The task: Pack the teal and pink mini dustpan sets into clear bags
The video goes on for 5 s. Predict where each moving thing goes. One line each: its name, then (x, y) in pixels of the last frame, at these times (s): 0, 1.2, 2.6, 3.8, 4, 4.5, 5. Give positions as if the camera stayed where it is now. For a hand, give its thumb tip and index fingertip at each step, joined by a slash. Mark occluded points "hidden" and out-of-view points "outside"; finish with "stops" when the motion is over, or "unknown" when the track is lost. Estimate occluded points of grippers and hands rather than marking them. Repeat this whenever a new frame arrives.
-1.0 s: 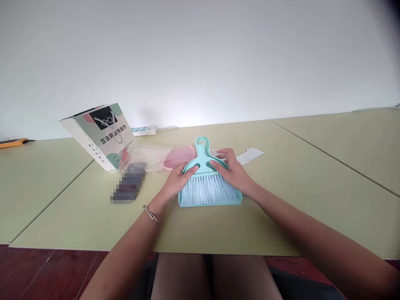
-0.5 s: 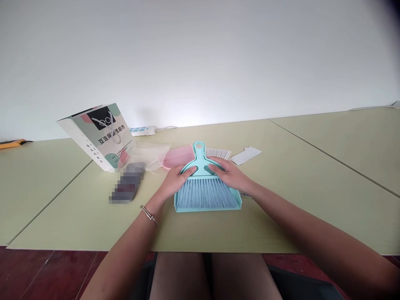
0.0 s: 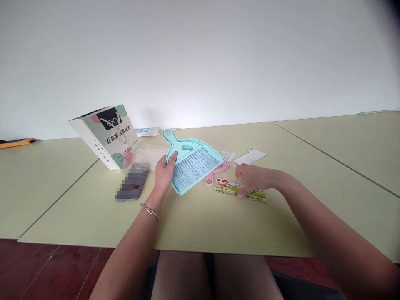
teal dustpan: (193, 160) (206, 171) (225, 146) (237, 171) (231, 169) (212, 165) (217, 157)
teal brush: (189, 160) (204, 172) (221, 146) (235, 170) (227, 168) (209, 164) (215, 156)
yellow and white label card: (239, 191) (206, 186) (229, 152) (247, 171) (237, 170) (223, 169) (223, 163)
clear plastic bag: (152, 155) (152, 155) (162, 150) (184, 161) (188, 156) (198, 153) (211, 149)
left hand: (176, 153)/(176, 161) (203, 168)/(200, 167) (155, 156)/(160, 155) (187, 166)/(191, 169) (194, 165)/(198, 167) (211, 177)/(216, 180) (184, 156)/(172, 149)
right hand: (240, 194)/(240, 179) (210, 178)/(210, 177) (230, 149)/(228, 144) (242, 165)/(234, 163) (235, 164)/(227, 162) (219, 167)/(216, 164) (225, 162)/(225, 158)

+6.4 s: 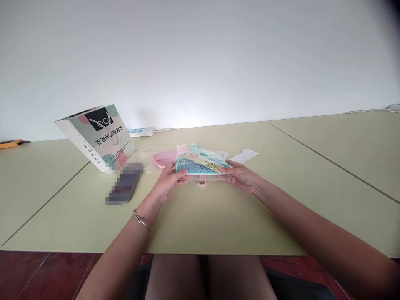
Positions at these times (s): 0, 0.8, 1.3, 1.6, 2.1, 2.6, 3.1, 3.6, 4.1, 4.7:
teal dustpan: (202, 164) (203, 154) (201, 151) (201, 158) (204, 161) (207, 171) (255, 144) (288, 152) (294, 153) (294, 153)
teal brush: (198, 163) (199, 153) (198, 151) (199, 158) (200, 162) (203, 171) (251, 144) (284, 152) (288, 152) (288, 152)
pink dustpan: (166, 159) (166, 159) (166, 159) (166, 159) (166, 159) (166, 159) (166, 159) (171, 161) (173, 146) (211, 191)
yellow and white label card: (205, 161) (210, 148) (207, 148) (208, 153) (210, 157) (213, 167) (261, 140) (294, 151) (300, 151) (300, 151)
clear plastic bag: (201, 159) (204, 159) (201, 155) (203, 160) (205, 164) (208, 174) (257, 146) (288, 155) (294, 156) (294, 156)
left hand: (190, 169)/(186, 164) (191, 172)/(188, 159) (185, 163)/(182, 162) (191, 169)/(183, 154) (193, 170)/(189, 160) (195, 182)/(193, 162) (187, 161)/(186, 165) (191, 181)/(184, 169) (157, 163)/(165, 160) (183, 165)/(183, 157)
right hand: (217, 168)/(216, 162) (225, 158)/(231, 161) (220, 161)/(229, 147) (221, 162)/(219, 160) (218, 161)/(218, 160) (220, 173)/(212, 165) (261, 144)/(259, 146) (294, 155)/(311, 154) (307, 140)/(329, 124) (219, 177)/(209, 170)

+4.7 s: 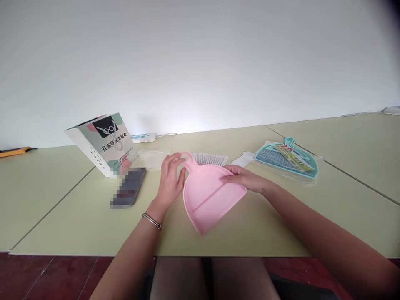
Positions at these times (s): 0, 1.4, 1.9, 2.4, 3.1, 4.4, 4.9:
pink dustpan: (211, 193) (190, 167) (212, 181) (213, 187) (221, 196) (200, 177) (197, 172)
pink brush with white bristles: (210, 160) (220, 178) (210, 179) (210, 184) (219, 194) (198, 174) (195, 168)
yellow and white label card: (242, 160) (242, 160) (242, 160) (242, 160) (242, 160) (230, 149) (203, 176)
left hand: (185, 169)/(185, 162) (177, 177)/(176, 153) (204, 175)/(201, 164) (204, 177)/(201, 168) (211, 180)/(213, 172) (189, 166)/(187, 161) (187, 164)/(183, 159)
right hand: (219, 180)/(210, 174) (230, 158)/(224, 161) (217, 167)/(213, 163) (213, 166)/(210, 174) (215, 164)/(211, 173) (234, 151)/(241, 147) (212, 175)/(212, 169)

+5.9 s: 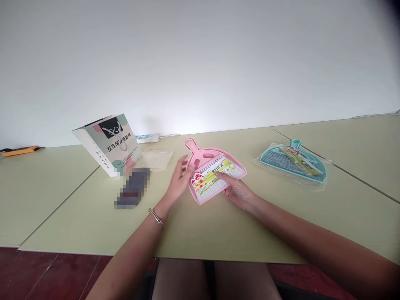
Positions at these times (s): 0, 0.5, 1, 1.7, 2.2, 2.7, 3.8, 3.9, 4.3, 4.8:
pink dustpan: (212, 171) (224, 167) (232, 170) (223, 175) (221, 163) (216, 170) (212, 172) (210, 171) (209, 165) (209, 164)
pink brush with white bristles: (208, 167) (219, 165) (227, 168) (218, 172) (217, 159) (212, 166) (210, 169) (207, 167) (207, 163) (207, 162)
yellow and white label card: (212, 175) (228, 168) (236, 170) (228, 175) (224, 169) (217, 173) (213, 175) (210, 173) (209, 168) (209, 166)
clear plastic bag: (155, 159) (175, 160) (181, 164) (199, 162) (218, 152) (213, 160) (209, 170) (207, 169) (209, 169) (209, 166)
left hand: (193, 164)/(188, 156) (183, 172)/(181, 180) (204, 178)/(202, 171) (204, 182)/(213, 173) (202, 184)/(214, 177) (198, 167)/(200, 169) (195, 170)/(198, 177) (194, 168)/(197, 175) (194, 173)/(182, 165) (197, 172)/(193, 170)
right hand: (214, 174)/(215, 167) (227, 165)/(225, 158) (233, 166)/(230, 162) (226, 171)/(220, 167) (225, 167)/(225, 161) (220, 171)/(220, 166) (226, 167)/(228, 165) (226, 169)/(227, 165) (225, 167)/(228, 159) (226, 167)/(226, 170)

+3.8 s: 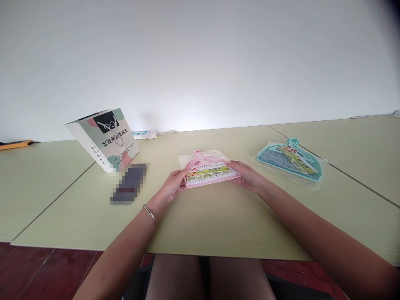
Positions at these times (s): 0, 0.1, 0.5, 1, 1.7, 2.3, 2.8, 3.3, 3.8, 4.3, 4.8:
pink dustpan: (209, 169) (207, 168) (206, 162) (206, 161) (206, 152) (206, 168) (199, 170) (204, 163) (208, 160) (224, 155) (211, 165)
pink brush with white bristles: (207, 166) (204, 164) (204, 160) (205, 159) (204, 150) (204, 165) (196, 166) (201, 161) (206, 158) (221, 154) (208, 163)
yellow and white label card: (209, 172) (207, 170) (207, 165) (206, 163) (207, 160) (207, 177) (201, 178) (209, 171) (218, 163) (233, 157) (224, 166)
clear plastic bag: (206, 167) (204, 166) (206, 166) (206, 163) (207, 154) (206, 172) (203, 178) (208, 168) (203, 157) (155, 145) (155, 147)
left hand: (192, 166)/(195, 174) (191, 165)/(194, 172) (191, 169)/(180, 161) (193, 168)/(190, 167) (196, 173)/(190, 164) (201, 182)/(201, 175) (188, 163)/(180, 154) (196, 166)/(188, 173) (196, 169)/(188, 173) (166, 157)/(156, 155) (192, 166)/(187, 158)
right hand: (223, 164)/(225, 162) (223, 166)/(224, 162) (222, 164)/(225, 156) (223, 164)/(223, 167) (224, 165)/(232, 145) (224, 181)/(214, 174) (225, 161)/(226, 153) (217, 168)/(227, 164) (221, 164)/(223, 163) (234, 159)/(233, 158) (220, 166)/(219, 165)

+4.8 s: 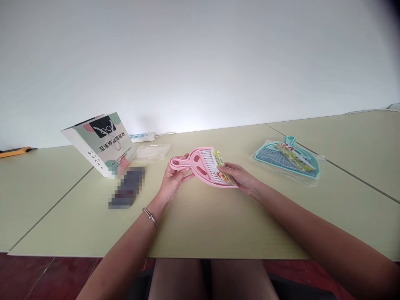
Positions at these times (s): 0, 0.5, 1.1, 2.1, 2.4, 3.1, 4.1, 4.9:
teal dustpan: (288, 157) (288, 157) (288, 157) (285, 156) (282, 153) (206, 174) (227, 149) (200, 164)
teal brush: (284, 156) (284, 156) (284, 156) (280, 154) (278, 152) (200, 176) (225, 154) (230, 171)
pink dustpan: (208, 167) (210, 172) (172, 163) (167, 162) stops
pink brush with white bristles: (205, 164) (207, 167) (205, 171) (204, 166) (201, 163) hidden (196, 182) (196, 182)
yellow and white label card: (294, 156) (294, 156) (294, 156) (290, 155) (291, 152) (207, 167) (234, 140) (228, 151)
yellow and white label card: (221, 167) (237, 164) (237, 164) (237, 164) (237, 164) hidden hidden hidden
clear plastic bag: (289, 161) (289, 161) (289, 161) (285, 160) (282, 160) (210, 184) (156, 142) (150, 153)
left hand: (188, 168)/(184, 160) (203, 179)/(196, 166) (170, 164)/(165, 162) (213, 198)/(210, 179) (213, 189)/(208, 167) (187, 163)/(185, 160) (140, 152)/(142, 154) (185, 165)/(182, 158)
right hand: (217, 167)/(216, 166) (205, 175)/(199, 168) (204, 181)/(197, 184) (288, 158)/(317, 158) (296, 153)/(312, 153) (229, 150)/(231, 150) (244, 147)/(246, 148) (234, 156)/(233, 156)

